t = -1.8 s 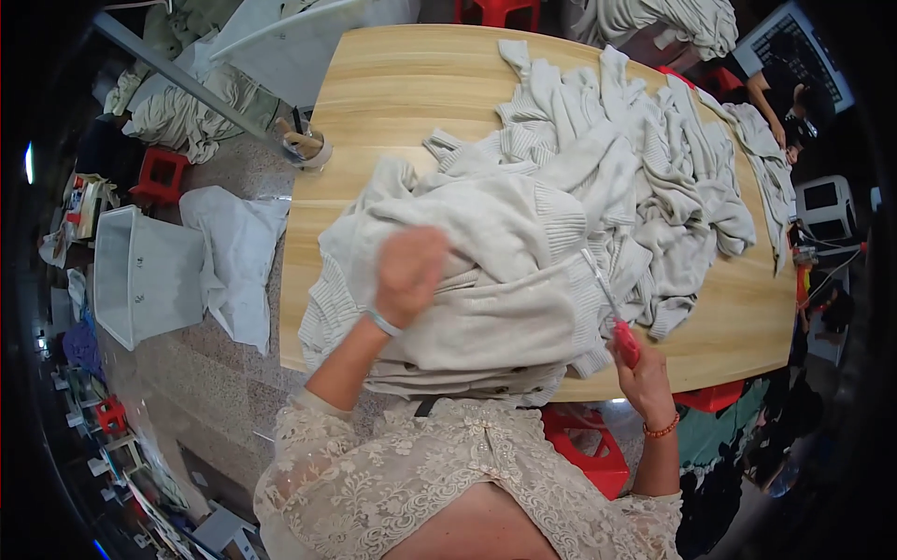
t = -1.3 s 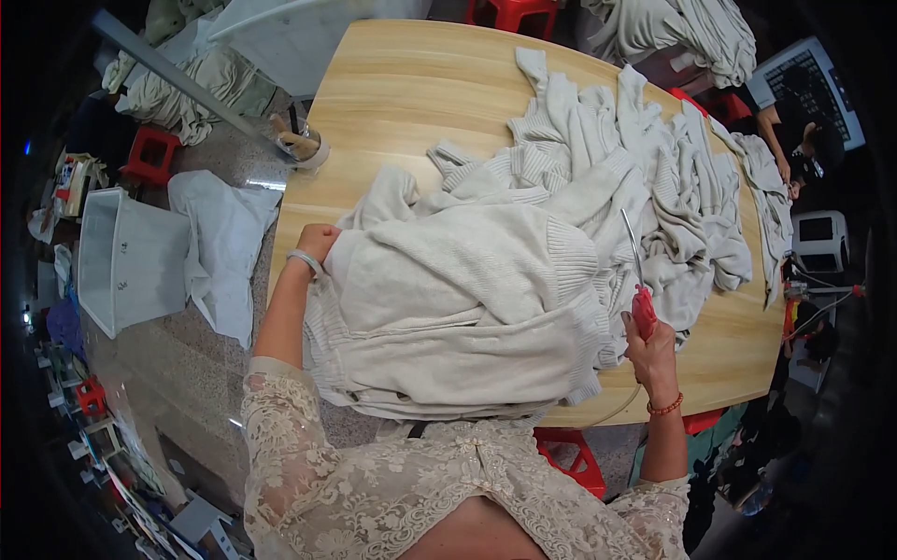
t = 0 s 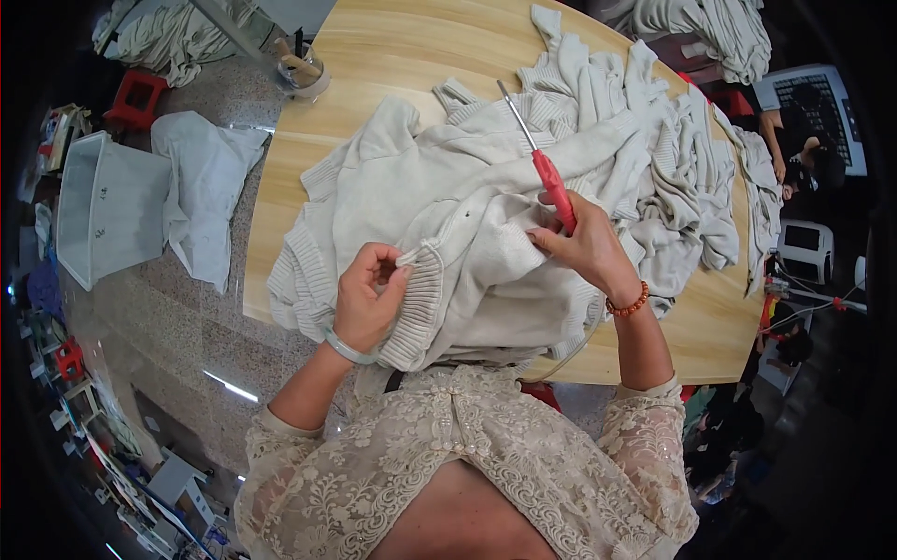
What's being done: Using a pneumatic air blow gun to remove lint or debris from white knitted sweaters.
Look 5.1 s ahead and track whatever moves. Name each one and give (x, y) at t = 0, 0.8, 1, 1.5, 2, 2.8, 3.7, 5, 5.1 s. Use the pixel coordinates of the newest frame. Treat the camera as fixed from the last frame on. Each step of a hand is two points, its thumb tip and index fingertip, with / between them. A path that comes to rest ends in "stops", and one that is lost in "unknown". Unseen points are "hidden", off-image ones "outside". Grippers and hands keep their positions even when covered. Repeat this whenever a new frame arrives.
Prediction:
red air blow gun: (549, 179) (481, 168) (489, 139) (579, 229) (632, 295) (420, 376) (492, 382) (556, 366) (564, 366)
white knitted cardigan: (469, 266) (482, 289) (453, 263) (494, 170) (452, 238) (437, 245) (461, 218) stops
left hand: (407, 271)/(404, 256) (177, 223)/(143, 151) (133, 209)/(116, 162) (107, 132)/(101, 114) (327, 319)/(328, 294) (336, 330)/(333, 322) (414, 326)/(414, 311) (488, 311)/(500, 301) (500, 310)/(512, 299)
right hand: (537, 235)/(546, 208) (507, 233)/(516, 204) (514, 193)/(517, 176) (745, 101)/(762, 90) (626, 313)/(640, 306) (429, 393)/(430, 373) (496, 394)/(498, 376) (555, 380)/(561, 364) (561, 380)/(567, 365)

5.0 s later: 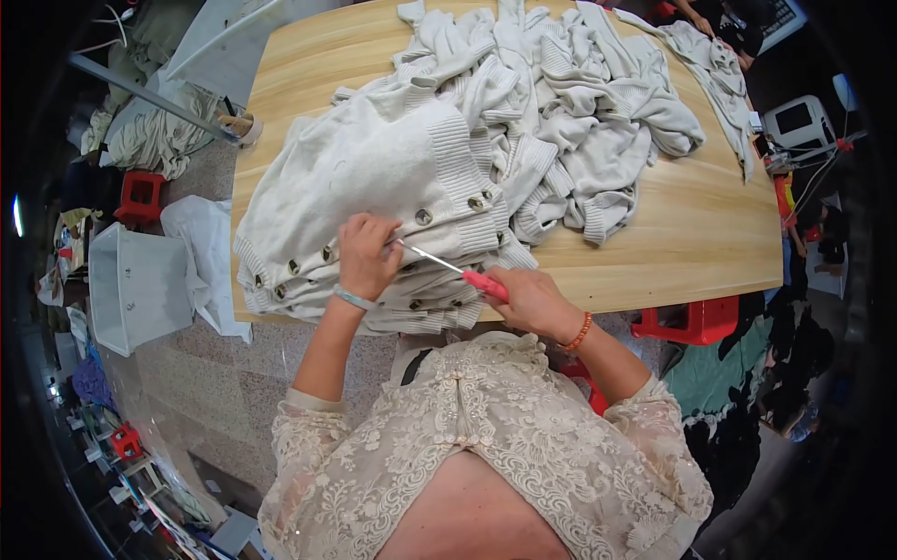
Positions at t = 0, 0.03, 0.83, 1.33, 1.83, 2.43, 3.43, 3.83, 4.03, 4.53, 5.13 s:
red air blow gun: (484, 284) (492, 282) (553, 272) (533, 283) (555, 167) (335, 206) (360, 195) (397, 224) (401, 216) (352, 151) (443, 115)
white knitted cardigan: (371, 182) (371, 182) (371, 182) (371, 182) (371, 182) (331, 222) (302, 250) (317, 229) (323, 197) (300, 147) (289, 135)
stack of white cardigans: (406, 287) (406, 287) (406, 287) (406, 287) (406, 287) (310, 233) (290, 243) (310, 224) (311, 196) (299, 158) (299, 167)
left hand: (390, 244)/(393, 229) (401, 240)/(403, 223) (469, 215)/(473, 200) (458, 229)/(463, 219) (350, 307)/(343, 310) (294, 300)/(294, 292) (260, 306)/(255, 301) (267, 254)/(271, 250) (278, 208)/(268, 199) (251, 156)/(245, 146) (388, 162)/(387, 125)
right hand: (487, 299)/(490, 282) (494, 298)/(497, 281) (549, 289)/(559, 279) (536, 298)/(543, 288) (538, 180)/(550, 192) (347, 229)/(362, 221) (374, 216)/(383, 213) (374, 264)/(378, 245) (365, 248)/(372, 226) (316, 173)/(328, 163) (435, 135)/(443, 138)

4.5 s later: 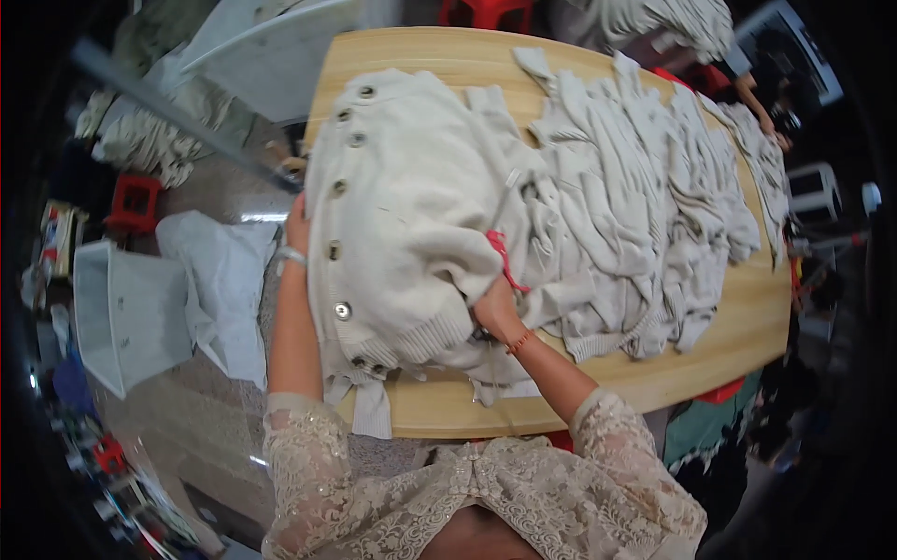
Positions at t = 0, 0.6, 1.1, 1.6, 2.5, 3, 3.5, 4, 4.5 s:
red air blow gun: (499, 252) (592, 222) (646, 261) (716, 315) (687, 378) (644, 387) (623, 254) (747, 236) (734, 352)
white knitted cardigan: (406, 217) (397, 202) stops
white knitted cardigan: hidden hidden (641, 249) (641, 249) (657, 322) (624, 271) (575, 339) (630, 287) (609, 324)
left hand: (320, 206)/(309, 188) (562, 289)/(575, 250) (499, 258)/(507, 236) (638, 340)/(665, 326) (605, 351)/(627, 326) (604, 317)/(612, 303) (572, 439)/(557, 427) (573, 335)/(563, 319) (490, 395)/(500, 382)
right hand: (452, 274)/(458, 256) (583, 245)/(588, 248) (652, 282)/(650, 280) (704, 321)/(704, 314) (679, 394)/(675, 392) (643, 404)/(636, 398) (600, 292)/(623, 274) (720, 251)/(718, 252) (717, 358)/(714, 366)

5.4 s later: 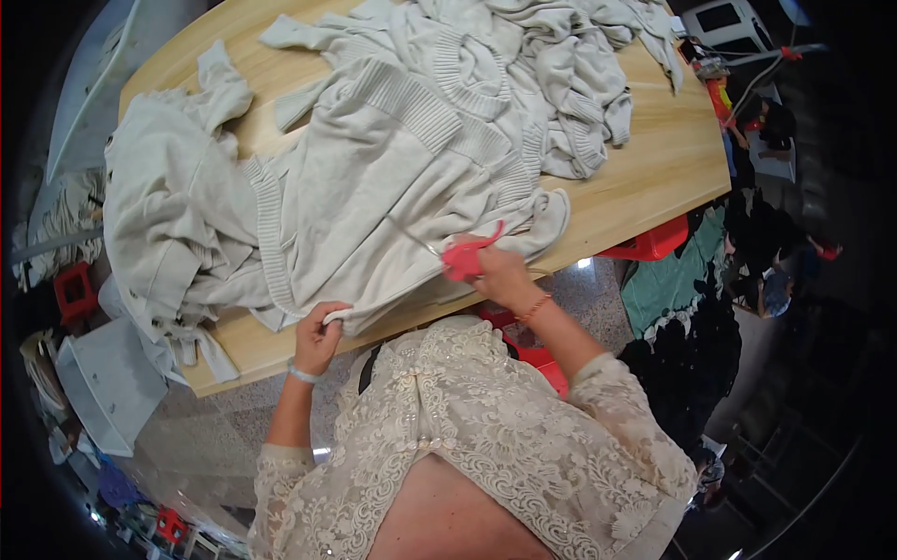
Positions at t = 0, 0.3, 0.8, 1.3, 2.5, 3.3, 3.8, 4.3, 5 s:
red air blow gun: (464, 259) (510, 233) (574, 174) (562, 239) (388, 306) (451, 284) (460, 169) (395, 84) (330, 148)
white knitted cardigan: (385, 203) (383, 226) (381, 204) (381, 204) (381, 204) (381, 204) (372, 221) (376, 217) (375, 250)
left hand: (336, 323)/(345, 309) (299, 350)/(305, 340) (323, 293)/(315, 266) (486, 227)/(493, 189) (317, 302)/(301, 270) (386, 257)/(370, 226) (408, 316)/(394, 284) (288, 186)/(260, 167) (353, 322)/(357, 304)
right hand: (470, 275)/(475, 256) (519, 250)/(521, 238) (585, 184)/(589, 175) (563, 249)/(569, 241) (410, 314)/(414, 301) (467, 295)/(468, 281) (445, 189)/(475, 188) (406, 110)/(414, 97) (344, 185)/(357, 157)

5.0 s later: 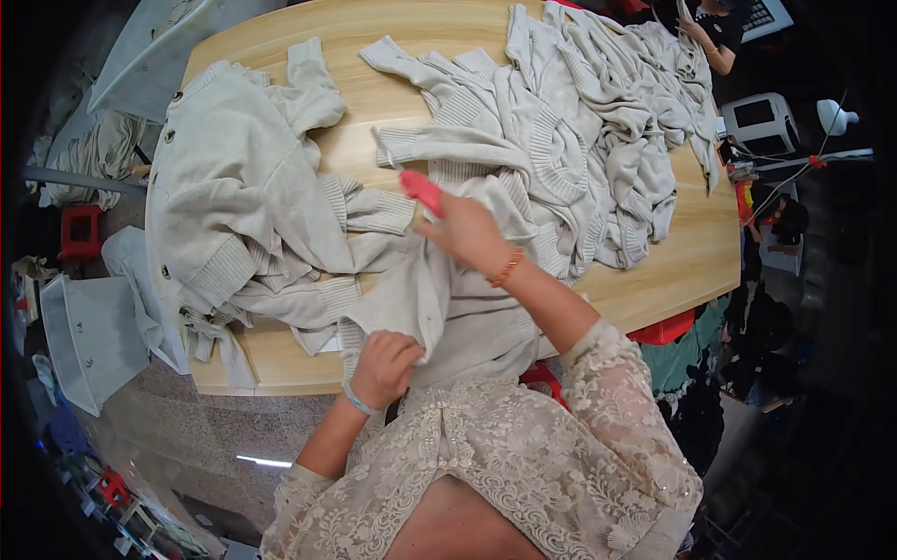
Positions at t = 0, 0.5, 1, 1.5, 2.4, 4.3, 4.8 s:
red air blow gun: (422, 192) (463, 186) (426, 151) (670, 182) (472, 373) (493, 401) (518, 402)
white knitted cardigan: (442, 301) (438, 317) (438, 316) (474, 284) (449, 293) (462, 302) (462, 302)
left hand: (408, 364)/(420, 350) (412, 411)/(420, 399) (402, 423)/(411, 412) (315, 362)/(320, 348) (363, 360)/(359, 353) (437, 354)/(438, 349) (479, 340)/(483, 332)
right hand: (428, 232)/(445, 208) (470, 225)/(476, 205) (427, 180)/(434, 167) (637, 206)/(632, 195) (486, 385)/(485, 371) (492, 418)/(502, 409) (516, 415)/(526, 409)

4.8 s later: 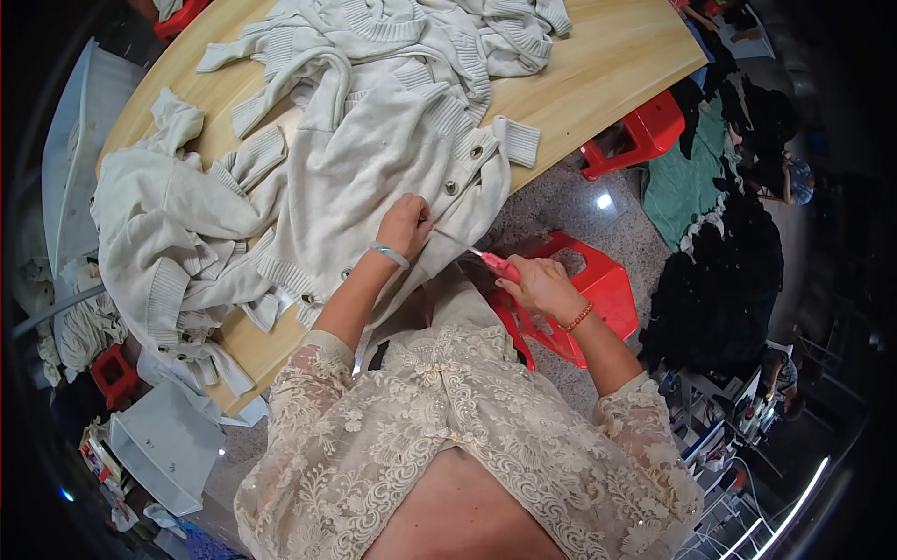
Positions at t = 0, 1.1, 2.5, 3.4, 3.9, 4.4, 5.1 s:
red air blow gun: (499, 266) (535, 238) (556, 38) outside (351, 124) outside (447, 67)
white knitted cardigan: (371, 42) (371, 42) (440, 16) (379, 18) (296, 92) (320, 112) (332, 145)
left hand: (427, 224)/(424, 212) (478, 175)/(478, 155) (465, 134)/(484, 121) (494, 157)/(489, 160) (304, 181)/(315, 158) (253, 310)/(237, 256) (292, 323)/(300, 314)
right hand: (504, 282)/(515, 270) (535, 251)/(544, 241) (543, 44)/(543, 60) outside (379, 153)/(354, 120) outside (457, 92)/(475, 82)

